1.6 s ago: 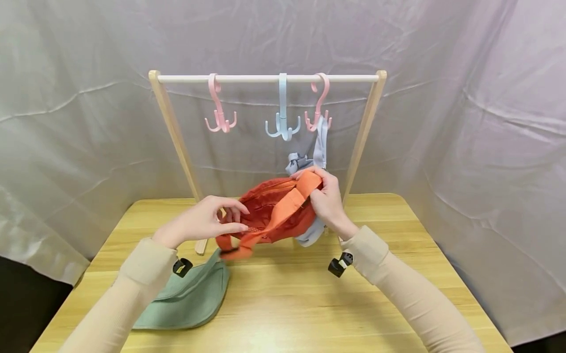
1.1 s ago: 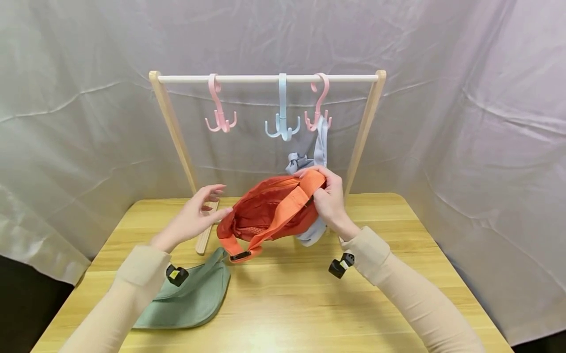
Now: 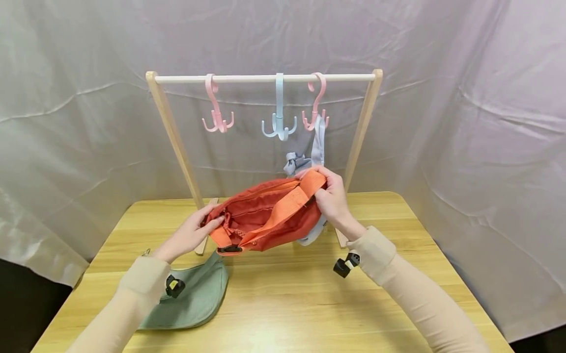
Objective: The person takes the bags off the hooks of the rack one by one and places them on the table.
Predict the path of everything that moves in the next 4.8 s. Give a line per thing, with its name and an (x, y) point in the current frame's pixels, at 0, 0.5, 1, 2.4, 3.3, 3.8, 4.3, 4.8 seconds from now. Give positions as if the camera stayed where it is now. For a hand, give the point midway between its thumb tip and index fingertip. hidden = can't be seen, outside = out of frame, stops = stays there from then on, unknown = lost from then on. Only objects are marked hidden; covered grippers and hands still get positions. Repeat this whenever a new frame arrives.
orange-red waist bag: (265, 215) (263, 224) (262, 230) (270, 251) (281, 283) (288, 289) (283, 290) (275, 293)
left hand: (227, 212) (216, 210) (211, 206) (225, 241) (246, 258) (250, 266) (247, 269) (239, 275)
right hand: (308, 181) (305, 192) (306, 203) (308, 217) (321, 247) (325, 252) (323, 262) (319, 266)

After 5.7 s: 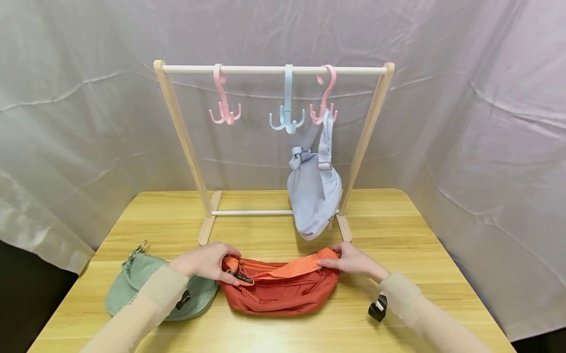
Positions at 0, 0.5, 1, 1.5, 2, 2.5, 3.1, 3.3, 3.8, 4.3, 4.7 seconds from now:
left hand: (241, 269) (240, 268) (241, 267) (245, 254) (252, 239) (265, 225) (279, 199) (283, 193) (294, 179) (300, 165) (303, 158)
right hand: (324, 262) (323, 261) (323, 262) (330, 257) (338, 244) (348, 227) (357, 205) (358, 199) (348, 186) (337, 167) (329, 152)

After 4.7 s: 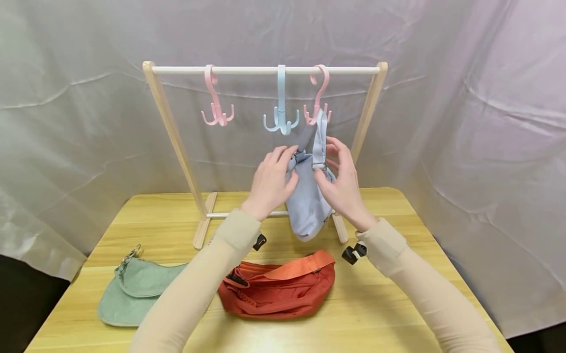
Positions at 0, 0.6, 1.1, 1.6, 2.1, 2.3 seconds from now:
left hand: (298, 158) (302, 156) (307, 147) stops
right hand: (323, 152) (319, 140) (327, 142) (333, 146) (331, 134) (326, 129)

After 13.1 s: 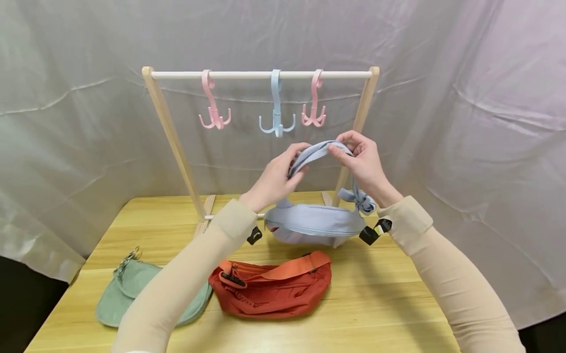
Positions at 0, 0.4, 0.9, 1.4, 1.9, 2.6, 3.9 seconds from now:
light blue shoulder bag: (314, 222) (313, 226) (316, 223) (315, 223) (314, 224) (302, 221) (293, 210)
left hand: (310, 157) (304, 169) (300, 196) (295, 210) (288, 216) (278, 204) (269, 188)
right hand: (334, 147) (329, 150) (325, 149) (324, 149) (328, 147) (332, 152) (329, 176)

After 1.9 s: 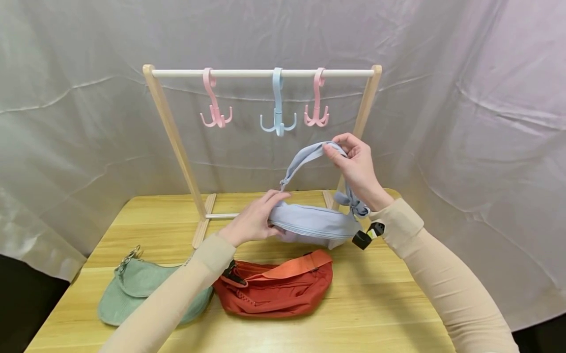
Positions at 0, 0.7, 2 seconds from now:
light blue shoulder bag: (315, 223) (303, 220) (294, 209)
left hand: (289, 215) (279, 202) (270, 186)
right hand: (330, 146) (334, 151) (330, 175)

